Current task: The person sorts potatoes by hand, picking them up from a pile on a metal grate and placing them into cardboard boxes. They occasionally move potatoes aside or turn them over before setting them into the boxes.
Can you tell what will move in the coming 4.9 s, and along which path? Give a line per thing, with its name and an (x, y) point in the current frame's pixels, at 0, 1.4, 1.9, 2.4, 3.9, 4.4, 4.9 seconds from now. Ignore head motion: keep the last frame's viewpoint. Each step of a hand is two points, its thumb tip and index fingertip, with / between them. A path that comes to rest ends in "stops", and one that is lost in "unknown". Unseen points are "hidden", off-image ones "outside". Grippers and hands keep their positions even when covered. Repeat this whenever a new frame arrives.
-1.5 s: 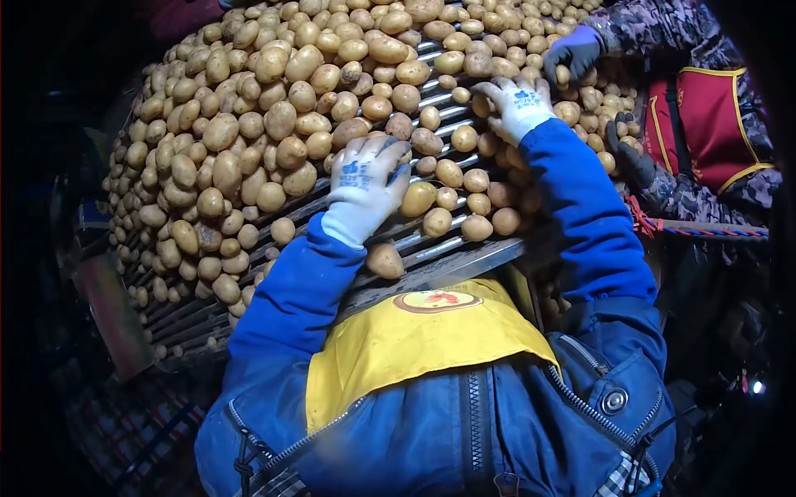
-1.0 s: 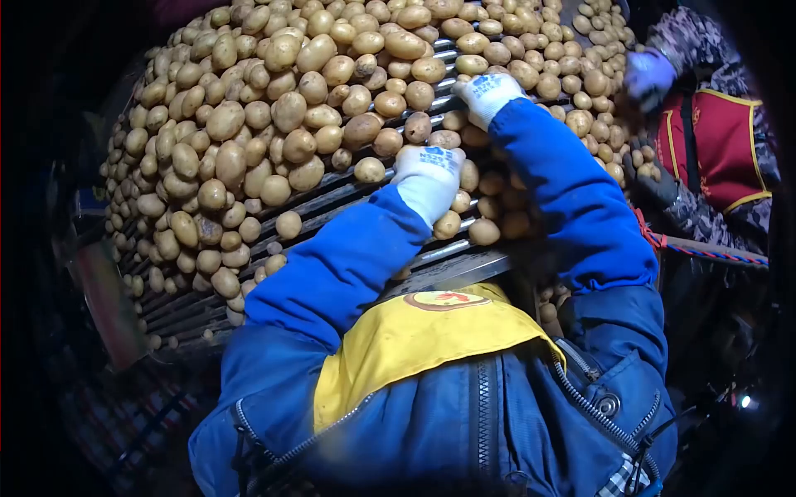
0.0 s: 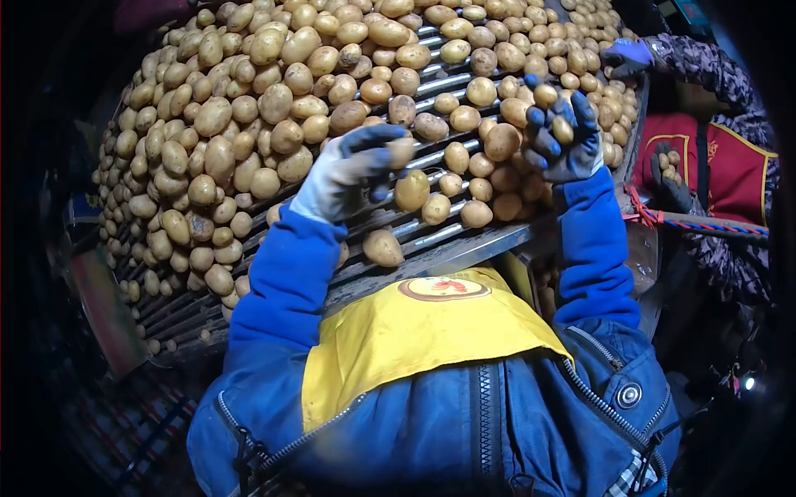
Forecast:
handful of small potatoes: (553, 112) hidden hidden hidden hidden (606, 361) (595, 411)
left hand: (384, 154)/(402, 136) (304, 130)/(279, 78) (360, 194)/(381, 159) (390, 140)/(412, 126) (566, 244)/(572, 199) (621, 334)/(626, 299) (615, 347)/(611, 326)
right hand: (572, 92)/(526, 80) (343, 29)/(306, 27) (477, 66)/(451, 52) (485, 134)/(475, 123) (559, 219)/(538, 203) (617, 369)/(610, 349) (602, 419)/(597, 415)

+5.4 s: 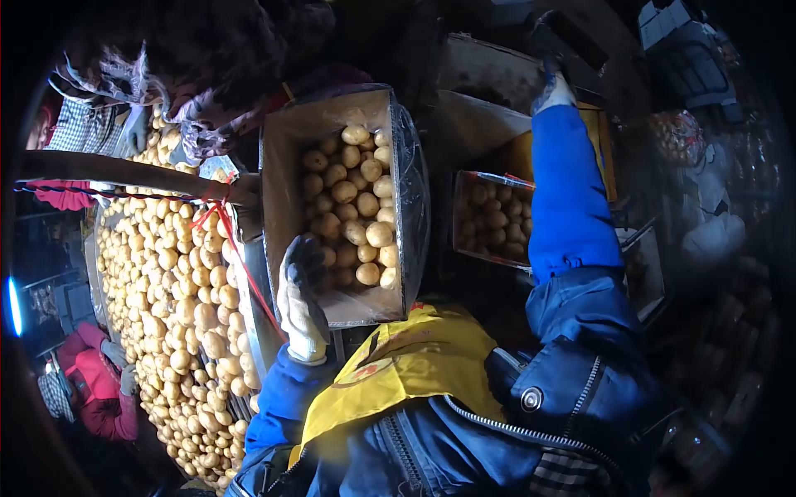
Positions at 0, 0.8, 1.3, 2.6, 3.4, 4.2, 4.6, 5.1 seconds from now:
round tan potato: hidden hidden hidden (191, 379) (208, 339) hidden hidden hidden
pair of tan potatoes: hidden hidden hidden (181, 314) (213, 325) hidden hidden hidden
left hand: (292, 268)/(302, 240) (323, 283)/(331, 250) (308, 297)/(314, 267) (182, 382)/(183, 363) (178, 349)/(185, 322) (205, 372)/(203, 357) (188, 316)/(170, 302) (187, 301)/(178, 284)
right hand: (568, 73)/(558, 64) (592, 214)/(580, 221) (633, 270)/(628, 258) (169, 317)/(175, 311) (197, 318)/(197, 305) (202, 299)/(188, 278) (193, 305)/(188, 282) (177, 264)/(182, 265)

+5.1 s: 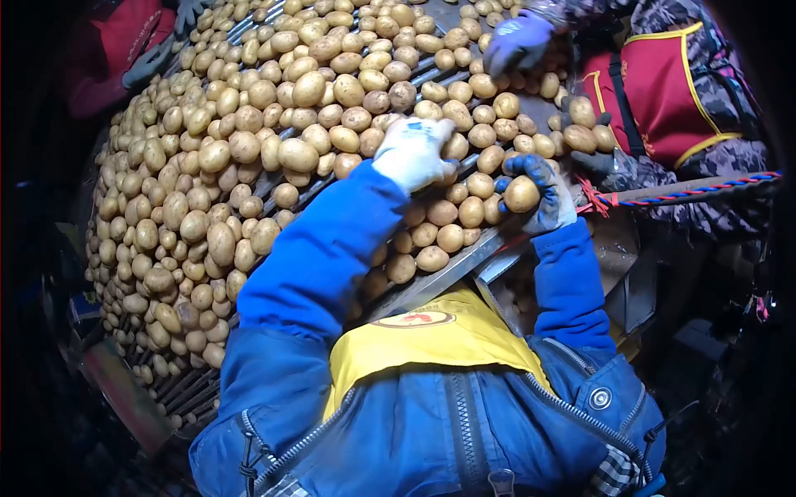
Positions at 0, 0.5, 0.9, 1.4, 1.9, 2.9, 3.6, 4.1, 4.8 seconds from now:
oval pale potato: (521, 194) (250, 233) (257, 192) (502, 246) (610, 332) hidden hidden hidden hidden
pair of large potatoes: hidden (338, 150) (317, 157) (526, 275) (587, 365) hidden hidden hidden hidden
pair of yellow potatoes: hidden hidden hidden hidden hidden hidden hidden (224, 150) (247, 167)
pair of oblong potatoes: hidden hidden hidden hidden hidden hidden hidden (398, 98) (379, 116)
left hand: (451, 164)/(449, 132) (217, 209)/(250, 198) (238, 178)/(268, 163) (513, 253)/(492, 202) (513, 262)/(513, 236) (298, 214)/(266, 185) (313, 200)/(308, 177) (233, 152)/(227, 137) (240, 157)/(247, 138)
right hand: (528, 162)/(514, 158) (336, 168)/(328, 133) (293, 150)/(290, 134) (558, 247)/(506, 222) (607, 362)/(599, 355) (346, 158)/(341, 123) (304, 109)/(293, 93) (374, 93)/(372, 78) (369, 119)/(352, 86)

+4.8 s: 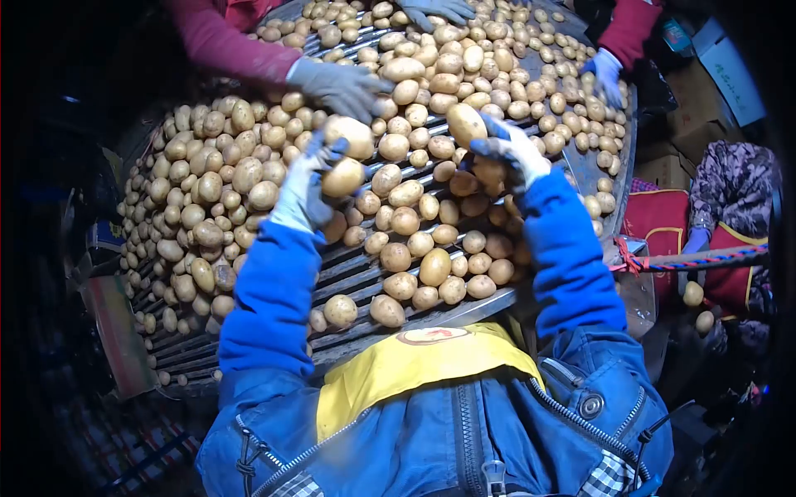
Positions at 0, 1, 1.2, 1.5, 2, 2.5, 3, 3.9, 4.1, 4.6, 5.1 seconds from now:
oval yellow potato: (434, 266) (434, 266) (434, 266) (434, 266) (434, 266) (434, 266) (434, 266) (488, 246) (569, 338) hidden hidden
pair of yellow potatoes: (345, 155) (584, 409) (578, 396) hidden hidden hidden hidden hidden hidden hidden hidden
pair of oblong potatoes: (476, 147) (584, 425) (576, 416) hidden hidden hidden hidden hidden hidden hidden hidden
left hand: (344, 143)/(349, 130) (595, 424)/(601, 406) (601, 419)/(599, 416) (587, 367)/(581, 367) (437, 309)/(447, 265) (433, 179)/(438, 139) (465, 284)/(487, 260) (448, 272)/(460, 256) (475, 284)/(490, 268) (492, 290)/(502, 263) (416, 280)/(415, 255)
right hand: (470, 146)/(457, 114) (609, 412)/(603, 394) (577, 428)/(577, 416) (592, 402)/(583, 393) (477, 308)/(472, 283) (506, 196)/(499, 176) (515, 257)/(517, 232) (500, 268)/(494, 227) (592, 362)/(582, 324) (623, 426)/(617, 415) (537, 239)/(541, 199)

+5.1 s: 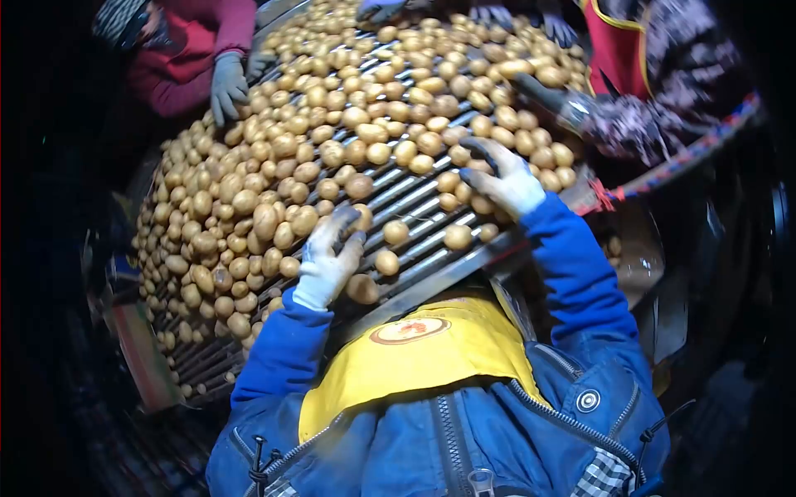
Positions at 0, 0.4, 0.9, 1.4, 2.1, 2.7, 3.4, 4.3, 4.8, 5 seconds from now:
large yellow potato: hidden hidden hidden hidden hidden hidden (325, 181) (389, 223) (547, 265) (589, 282)
round pale potato: hidden hidden hidden hidden hidden hidden hidden (412, 186) (563, 237) hidden
blemished tan potato: hidden hidden hidden hidden hidden hidden (400, 123) (443, 224) (584, 331) (592, 338)
left hand: (363, 238)/(358, 216) (355, 131)/(334, 104) (447, 234)/(445, 198) (244, 192)/(220, 180) (366, 146)/(352, 120) (396, 150)/(380, 122) (316, 168)/(325, 160) (408, 182)/(419, 173) (547, 250)/(554, 232) (560, 258)/(565, 260)
right hand: (467, 177)/(466, 143) (357, 105)/(362, 76) (456, 166)/(442, 130) (352, 144)/(343, 115) (426, 174)/(419, 139) (421, 144)/(400, 132) (383, 108)/(383, 105) (433, 169)/(415, 181) (614, 318)/(590, 293) (608, 347)/(602, 317)

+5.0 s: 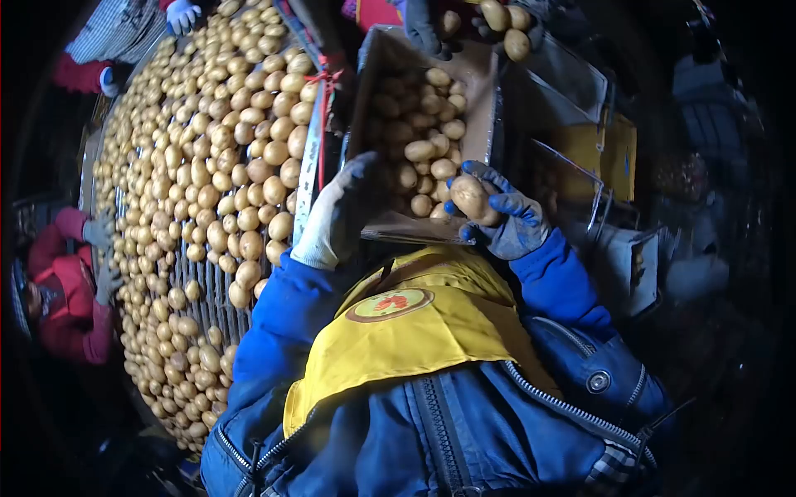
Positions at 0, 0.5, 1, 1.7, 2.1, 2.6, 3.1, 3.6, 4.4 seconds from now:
blemished tan potato: (474, 199) (558, 177) hidden hidden hidden hidden hidden hidden hidden
round pale potato: hidden hidden hidden (223, 289) (213, 311) hidden hidden hidden hidden
left hand: (358, 169)/(377, 157) (390, 205)/(398, 192) (267, 274)/(232, 256) (235, 293)/(208, 282) (218, 312)/(210, 300) (184, 228)/(166, 217) (226, 257)/(202, 236) (182, 255)/(171, 246) (190, 224)/(175, 213)
right hand: (500, 192)/(467, 168) (552, 188)/(555, 161) (281, 222)/(246, 201) (258, 258)/(235, 253) (238, 273)/(212, 265) (194, 182)/(199, 188) (183, 165)/(169, 166) (180, 182)/(170, 173) (174, 192)/(159, 182)

